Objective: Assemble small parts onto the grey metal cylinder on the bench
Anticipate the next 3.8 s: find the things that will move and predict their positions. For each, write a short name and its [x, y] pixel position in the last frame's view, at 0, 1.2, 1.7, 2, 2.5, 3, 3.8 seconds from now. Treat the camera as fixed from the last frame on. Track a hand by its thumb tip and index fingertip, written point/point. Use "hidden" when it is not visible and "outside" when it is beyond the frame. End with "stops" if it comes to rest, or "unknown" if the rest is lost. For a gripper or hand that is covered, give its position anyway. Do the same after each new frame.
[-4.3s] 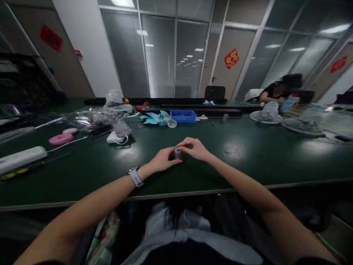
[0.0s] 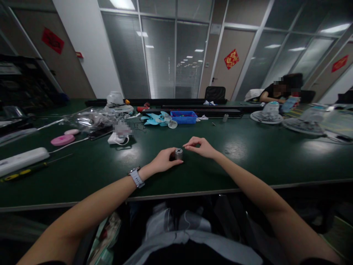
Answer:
small metal screw: [183, 148] hidden hidden hidden hidden [183, 159] hidden
right hand: [185, 149]/[182, 147] [179, 149]/[176, 148] [179, 151]/[179, 150] [179, 151]/[177, 149] [178, 149]/[181, 151] [186, 160]/[184, 158] [179, 149]/[176, 148]

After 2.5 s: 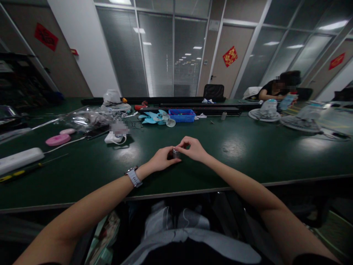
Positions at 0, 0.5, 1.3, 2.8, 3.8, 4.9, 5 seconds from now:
right hand: [176, 148]/[179, 149] [185, 159]/[182, 157] [177, 148]/[174, 147] [176, 148]/[178, 148] [175, 149]/[176, 149] [185, 158]/[183, 155] [185, 152]/[183, 151]

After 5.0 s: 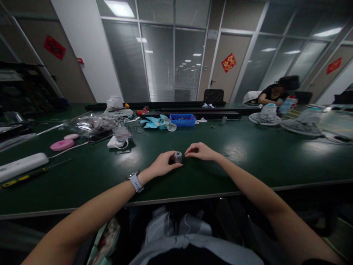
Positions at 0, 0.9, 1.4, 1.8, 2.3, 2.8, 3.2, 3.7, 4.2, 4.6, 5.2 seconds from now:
right hand: [186, 156]/[184, 155] [178, 151]/[177, 151] [178, 150]/[179, 151] [177, 153]/[177, 154] [186, 161]/[184, 160] [185, 163]/[183, 161] [179, 152]/[176, 150] [178, 152]/[177, 152] [177, 153]/[177, 153] stops

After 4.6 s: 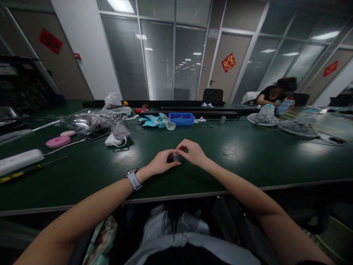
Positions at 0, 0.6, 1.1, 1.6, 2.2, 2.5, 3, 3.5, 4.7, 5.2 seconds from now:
small metal screw: hidden hidden hidden [181, 150] [183, 163] [181, 149] hidden hidden [184, 161] hidden
right hand: [176, 152]/[178, 152] [175, 152]/[176, 152] [177, 153]/[175, 152] [183, 152]/[181, 152] [187, 164]/[182, 158] [184, 149]/[181, 148] [177, 152]/[176, 151] [176, 154]/[173, 149] [186, 161]/[183, 159] [177, 152]/[174, 150]

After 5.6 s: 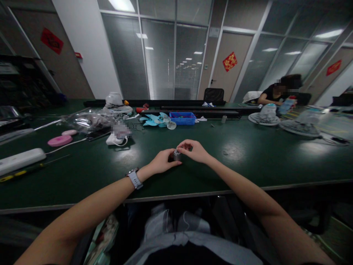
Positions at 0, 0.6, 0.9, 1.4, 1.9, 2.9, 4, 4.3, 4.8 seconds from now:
small metal screw: hidden hidden [181, 148] [182, 160] hidden hidden hidden hidden hidden
right hand: [178, 150]/[178, 149] [177, 152]/[179, 152] [183, 148]/[183, 148] [186, 162]/[182, 157] [179, 151]/[177, 149] stops

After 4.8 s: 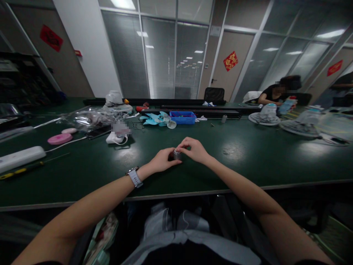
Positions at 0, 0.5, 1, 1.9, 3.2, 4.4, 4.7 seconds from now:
small metal screw: hidden hidden [183, 159] [178, 146] hidden hidden hidden
right hand: [177, 150]/[177, 150] [184, 153]/[183, 154] [186, 160]/[183, 156] [180, 146]/[178, 148] [177, 151]/[175, 150] [176, 150]/[179, 150] [178, 152]/[176, 151]

